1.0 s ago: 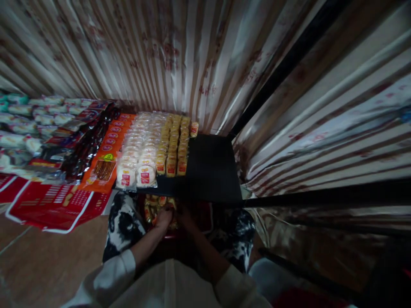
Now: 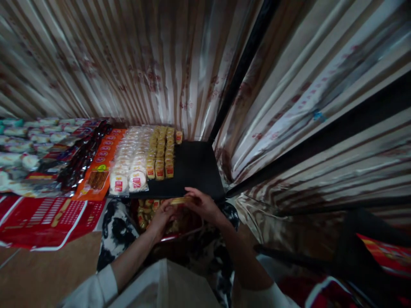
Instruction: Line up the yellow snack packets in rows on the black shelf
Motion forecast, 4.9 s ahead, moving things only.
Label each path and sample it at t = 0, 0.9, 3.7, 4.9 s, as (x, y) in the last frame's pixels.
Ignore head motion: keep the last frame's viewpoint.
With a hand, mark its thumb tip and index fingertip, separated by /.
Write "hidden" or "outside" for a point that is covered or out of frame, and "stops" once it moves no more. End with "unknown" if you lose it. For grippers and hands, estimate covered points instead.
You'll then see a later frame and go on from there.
yellow snack packet: (178, 201) (192, 171) (177, 140) (177, 140)
left hand: (180, 206)/(178, 201) (193, 178)/(192, 177) unknown

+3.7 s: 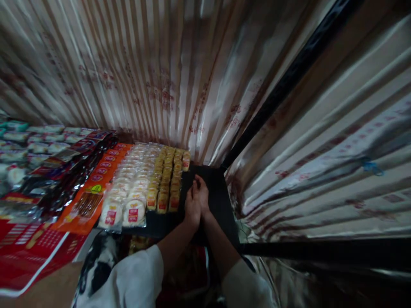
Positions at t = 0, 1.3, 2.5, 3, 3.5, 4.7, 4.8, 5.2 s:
right hand: (195, 182)/(195, 176) (178, 239)/(174, 230) unknown

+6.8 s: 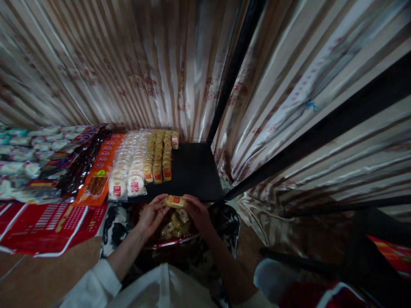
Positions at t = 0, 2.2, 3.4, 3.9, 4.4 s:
yellow snack packet: (175, 202) (178, 147) stops
right hand: (185, 204)/(183, 199) (180, 149)/(179, 144) (183, 211)/(176, 207) (186, 216)/(182, 210) (182, 213)/(181, 213)

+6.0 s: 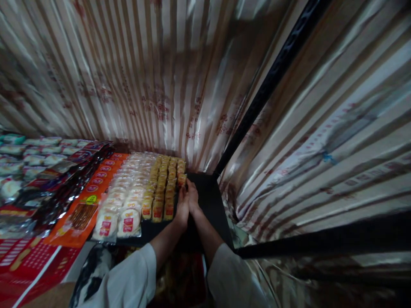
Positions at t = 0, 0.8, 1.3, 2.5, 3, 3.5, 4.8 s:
yellow snack packet: hidden hidden hidden hidden (169, 268) (177, 256) (181, 185)
right hand: (185, 187)/(183, 179) (184, 186)/(183, 178) (188, 204)/(185, 195) (169, 279)/(169, 262) (173, 277)/(170, 266) (183, 258)/(185, 241) (182, 188)/(184, 179)

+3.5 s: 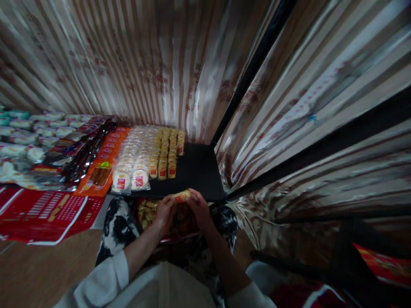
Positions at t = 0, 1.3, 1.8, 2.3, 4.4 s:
yellow snack packet: (182, 197) (183, 151) stops
left hand: (177, 197)/(175, 197) (186, 162)/(184, 159) unknown
right hand: (186, 198)/(188, 190) (183, 154)/(185, 147) (183, 154)/(183, 152) (186, 161)/(185, 155) (179, 215)/(176, 211)

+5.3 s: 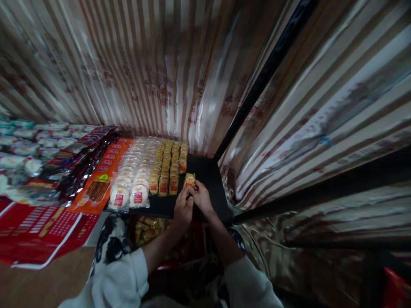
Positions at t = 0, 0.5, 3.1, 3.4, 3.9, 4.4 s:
yellow snack packet: (189, 181) (183, 168) (183, 172) stops
yellow snack packet: hidden hidden hidden (172, 232) (177, 218) (188, 186)
left hand: (190, 197)/(190, 188) (189, 183)/(185, 176) unknown
right hand: (189, 187)/(189, 182) (186, 175)/(187, 167) (185, 239)/(178, 233) (180, 232)/(175, 224) (182, 222)/(180, 213) (190, 191)/(192, 186)

